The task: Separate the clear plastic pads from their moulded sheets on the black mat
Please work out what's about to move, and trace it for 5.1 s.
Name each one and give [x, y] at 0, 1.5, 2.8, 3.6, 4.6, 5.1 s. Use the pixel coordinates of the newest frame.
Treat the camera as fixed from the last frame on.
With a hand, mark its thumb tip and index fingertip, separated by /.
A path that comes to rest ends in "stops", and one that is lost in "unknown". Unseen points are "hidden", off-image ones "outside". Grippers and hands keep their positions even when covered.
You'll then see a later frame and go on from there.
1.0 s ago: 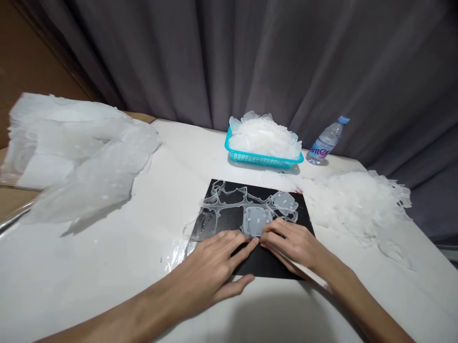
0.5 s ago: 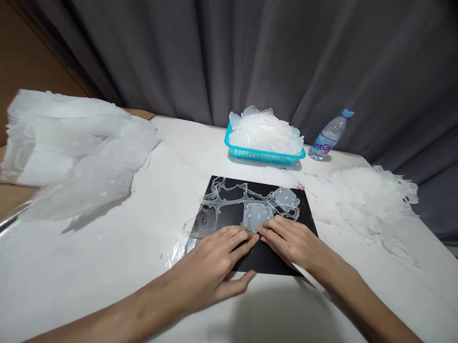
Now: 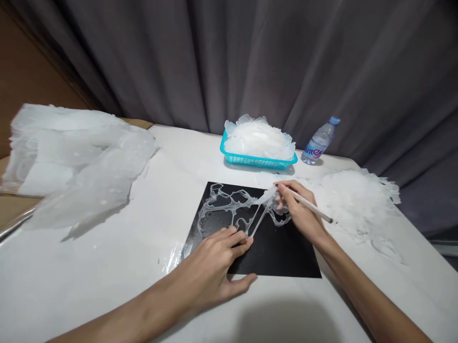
clear plastic pad: [269, 196] [229, 225] [236, 230] hidden [221, 233] [222, 228]
clear moulded sheet skeleton: [230, 208] [217, 202] [247, 225] [228, 223] [388, 171] hidden
white pen-like tool: [308, 204] [268, 238] [270, 220] hidden hidden [392, 182]
left hand: [254, 275]/[254, 243] [242, 234]/[240, 234] [231, 227]/[236, 237] [245, 268]/[249, 275] [222, 218]/[226, 223] [223, 206]/[227, 217]
right hand: [278, 187]/[272, 188] [259, 225]/[261, 231] [263, 208]/[265, 215] [245, 227]/[252, 236] [393, 166]/[388, 163] [380, 167]/[390, 171]

